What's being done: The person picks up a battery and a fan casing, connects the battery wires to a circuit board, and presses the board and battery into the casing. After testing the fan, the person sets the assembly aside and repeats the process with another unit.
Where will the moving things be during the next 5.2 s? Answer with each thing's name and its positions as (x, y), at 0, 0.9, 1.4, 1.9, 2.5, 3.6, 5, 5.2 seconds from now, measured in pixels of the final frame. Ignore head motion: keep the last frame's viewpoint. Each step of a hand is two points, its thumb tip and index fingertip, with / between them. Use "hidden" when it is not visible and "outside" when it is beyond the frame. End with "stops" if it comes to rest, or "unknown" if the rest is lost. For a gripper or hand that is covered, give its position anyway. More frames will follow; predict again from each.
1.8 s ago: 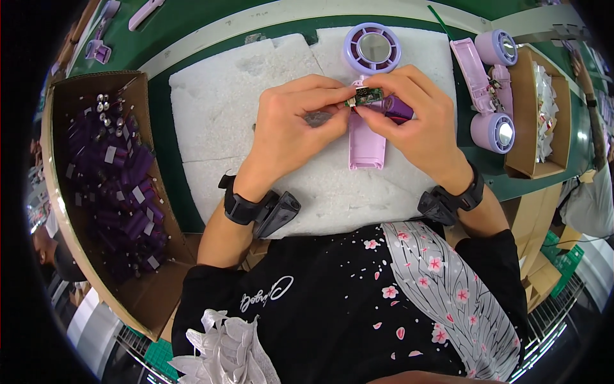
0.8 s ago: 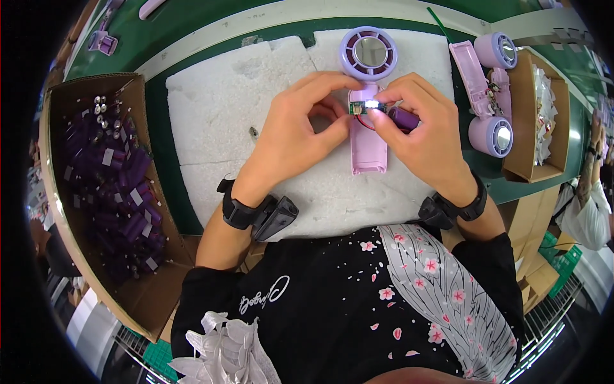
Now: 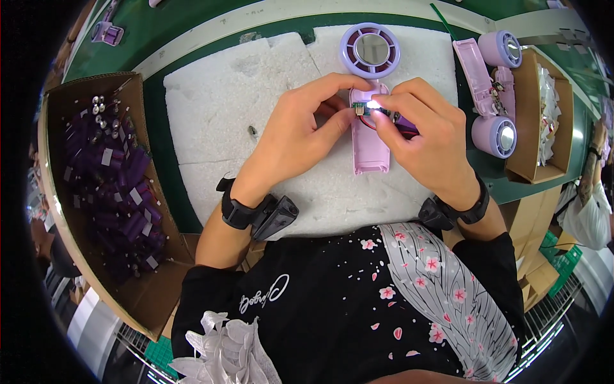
pink fan casing with lavender head: (369, 93) (362, 96) (329, 67) (348, 62) (333, 63) (331, 67) (322, 67) (328, 66)
small green circuit board: (367, 108) (360, 113) (327, 77) (347, 73) (332, 70) (330, 75) (321, 74) (327, 73)
purple battery pack: (406, 125) (398, 117) (372, 105) (372, 105) (372, 105) (369, 97) (369, 98) (377, 105)
pink fan casing with lavender head: hidden outside outside outside (440, 58) stops
small green circuit board: hidden hidden hidden outside (418, 60) stops
left hand: (347, 116)/(364, 89) (336, 115)/(366, 98) (312, 91)/(336, 65) (330, 83)/(352, 61) (317, 82)/(341, 59) (314, 87)/(338, 63) (306, 86)/(328, 61) (311, 85)/(334, 61)
right hand: (382, 116)/(380, 100) (372, 115)/(376, 96) outside outside (406, 89)/(410, 68) (384, 106)/(387, 100) (384, 102)/(377, 67) (376, 109)/(360, 71)

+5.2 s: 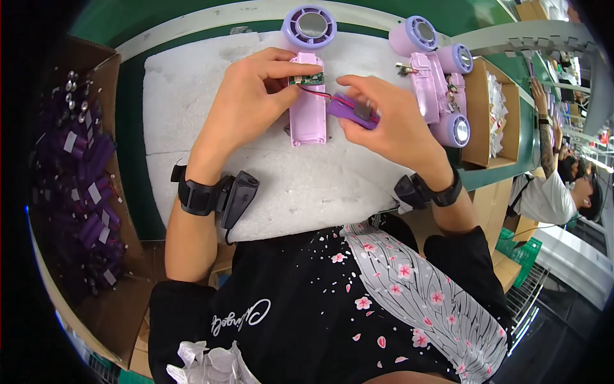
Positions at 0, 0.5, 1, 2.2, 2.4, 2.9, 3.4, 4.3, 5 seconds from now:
pink fan casing with lavender head: (308, 72) (309, 73) (313, 75) (316, 75) (316, 76) (314, 76) (318, 80) (462, 3) (462, 3)
small green circuit board: (307, 79) (313, 82) (324, 83) (320, 83) (320, 83) (316, 84) (315, 94) hidden hidden
purple battery pack: (353, 111) (349, 139) (346, 126) (319, 117) (317, 116) (316, 117) (318, 126) (462, 5) (462, 5)
pink fan casing with lavender head: (422, 69) (422, 69) (422, 69) (422, 69) (422, 69) (422, 69) (422, 69) (408, 45) (418, 54)
left hand: (289, 89)/(315, 67) (306, 94)/(321, 68) (313, 92)/(329, 68) (312, 89)/(332, 68) (313, 103)/(330, 71) (317, 119)/(327, 74) (315, 125)/(325, 81) (295, 79)/(297, 41) (315, 74)/(317, 51)
right hand: (350, 116)/(340, 78) (362, 182)/(328, 95) (358, 166)/(339, 91) (326, 142)/(336, 118) (325, 142)/(341, 118) (318, 148)/(332, 109) (325, 118)/(319, 91) (383, 46)/(407, 9) (408, 70)/(423, 25)

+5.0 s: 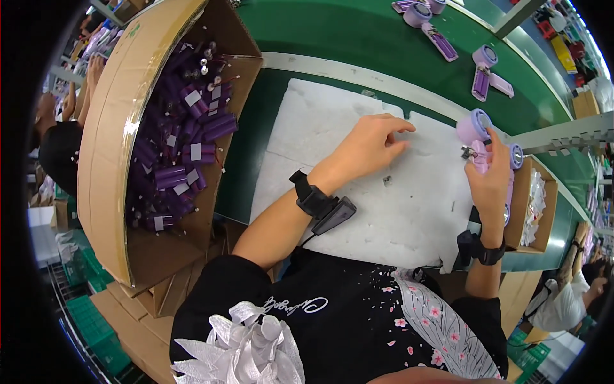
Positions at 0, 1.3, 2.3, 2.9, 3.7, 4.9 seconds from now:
pink fan casing with lavender head: (479, 151) (424, 157) stops
small green circuit board: (466, 153) (418, 151) (413, 155) (414, 164) (414, 160) (417, 164)
purple battery pack: hidden hidden (444, 178) (429, 188) (431, 190) (433, 192)
left hand: (403, 146)/(410, 130) (174, 69)/(175, 69) (397, 168)/(405, 148) (397, 178)/(408, 165) (387, 173)/(410, 170) (404, 181)/(412, 163)
right hand: (469, 162)/(488, 128) (420, 168)/(436, 133) (423, 169)/(442, 169) (415, 176)/(429, 175) stops

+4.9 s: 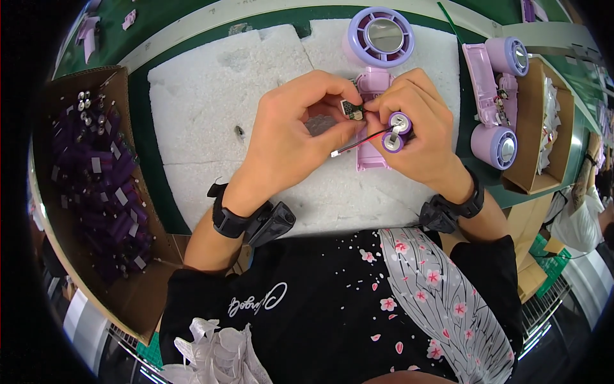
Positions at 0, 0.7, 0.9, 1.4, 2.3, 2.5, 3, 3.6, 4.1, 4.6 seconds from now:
small green circuit board: (352, 110) (356, 116) (342, 102) (332, 94) (335, 106) (334, 104) (336, 100) (348, 92) (365, 98) (369, 100)
purple battery pack: (396, 132) (412, 136) (428, 114) (414, 114) (405, 117) stops
left hand: (349, 128)/(353, 101) (346, 127)/(366, 108) (337, 121)/(354, 104) (350, 114)/(346, 104) (337, 120)/(349, 98) (337, 123)/(352, 90) (335, 123)/(345, 84) (332, 118)/(349, 78) (337, 117)/(352, 83) (337, 115)/(350, 92)
right hand: (373, 113)/(383, 114) (376, 120)/(388, 109) (388, 106)/(402, 84) (374, 115)/(381, 105) (367, 119)/(364, 106) (366, 120)/(364, 110) (366, 123)/(366, 113) (364, 121)/(366, 111) (366, 112)/(373, 81) (366, 112)/(369, 81)

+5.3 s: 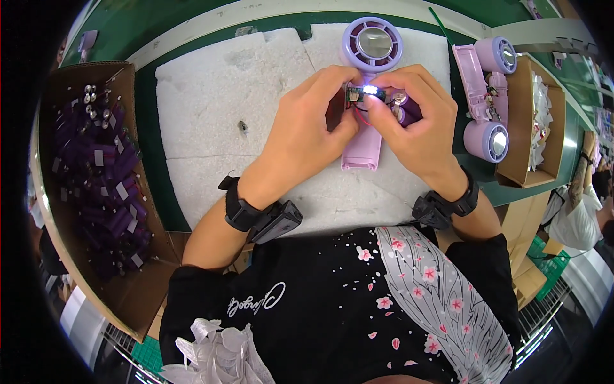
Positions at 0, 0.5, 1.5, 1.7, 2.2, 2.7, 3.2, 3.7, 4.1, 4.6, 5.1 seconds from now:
pink fan casing with lavender head: (366, 92) (367, 92) (366, 92) (366, 92) (363, 93) (350, 77) (352, 84) (355, 81) (352, 79) (347, 79) (360, 78)
small green circuit board: (365, 94) (366, 103) (364, 101) (372, 99) (366, 101) (349, 82) (352, 91) (354, 87) (350, 83) (345, 86) (359, 86)
purple battery pack: (406, 109) (403, 117) (397, 121) (401, 119) (403, 142) (392, 120) (386, 122) (387, 126) (391, 123) stops
left hand: (345, 113)/(354, 82) (349, 120)/(363, 84) (353, 114)/(363, 82) (353, 103)/(369, 80) (343, 99)/(371, 88) (330, 94)/(354, 76) (336, 102)/(356, 83) (338, 98)/(357, 78) (334, 96)/(355, 75) (331, 97)/(352, 74) (343, 97)/(362, 76)
right hand: (373, 100)/(378, 82) (377, 108)/(381, 93) (377, 105)/(378, 91) (377, 103)/(382, 89) (386, 142)/(387, 104) (405, 111)/(411, 97) (400, 125)/(402, 119) (404, 117)/(405, 111) (396, 114)/(400, 107) (544, 107)/(548, 100) outside

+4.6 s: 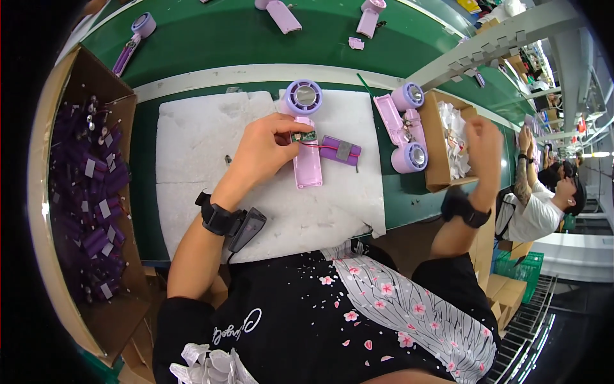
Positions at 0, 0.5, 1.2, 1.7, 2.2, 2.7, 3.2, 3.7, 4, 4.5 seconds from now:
pink fan casing with lavender head: (305, 131) (315, 130) (323, 134) (324, 133) (315, 130) (309, 128) stops
small green circuit board: (303, 137) (314, 137) (324, 142) (324, 139) (314, 136) (307, 134) (306, 133) (312, 134) stops
purple battery pack: (341, 151) (341, 151) (341, 151) (341, 151) (341, 151) (341, 151) (332, 171) (335, 163) (317, 167) (307, 162)
pink fan casing with pink grille: (369, 15) (382, 18) outside (323, 19) (368, 87) (365, 92) stops
pink fan casing with pink grille: (278, 12) (278, 12) (278, 12) (325, 15) (387, 80) stops
left hand: (293, 146)/(308, 128) (302, 146)/(316, 129) (317, 148)/(332, 133) (313, 145)/(327, 130) (301, 143)/(317, 127) (296, 143)/(310, 126) (296, 142)/(310, 124) (305, 140)/(313, 126) (302, 142)/(315, 124) (299, 140)/(316, 124)
right hand: (463, 125)/(466, 119) (376, 26)/(392, 19) outside (337, 40)/(347, 29) (379, 114)/(391, 99) (354, 148)/(355, 115) (338, 190)/(320, 142) (347, 197)/(329, 133) (331, 201)/(318, 147) (319, 189)/(317, 156)

